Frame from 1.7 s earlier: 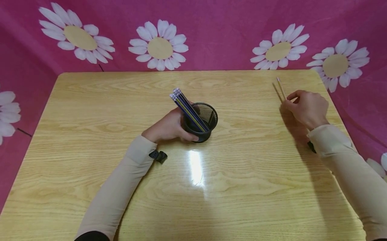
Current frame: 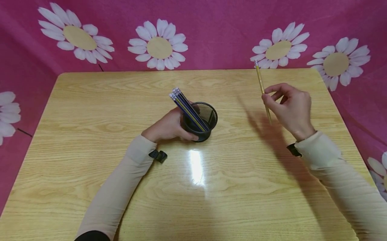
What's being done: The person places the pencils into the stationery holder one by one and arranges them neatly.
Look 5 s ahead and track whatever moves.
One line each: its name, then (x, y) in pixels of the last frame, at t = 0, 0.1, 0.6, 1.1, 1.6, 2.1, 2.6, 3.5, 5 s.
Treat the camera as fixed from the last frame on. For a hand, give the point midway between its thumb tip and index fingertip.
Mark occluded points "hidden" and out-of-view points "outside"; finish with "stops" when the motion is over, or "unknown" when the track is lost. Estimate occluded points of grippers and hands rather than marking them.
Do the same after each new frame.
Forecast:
yellow pencil with eraser: (264, 93) (262, 93) (254, 90) (245, 93) (238, 95) (229, 96) (221, 92) (208, 90) (194, 104)
right hand: (264, 94) (263, 94) (255, 96) (246, 97) (240, 100) (232, 101) (225, 98) (212, 96) (199, 108)

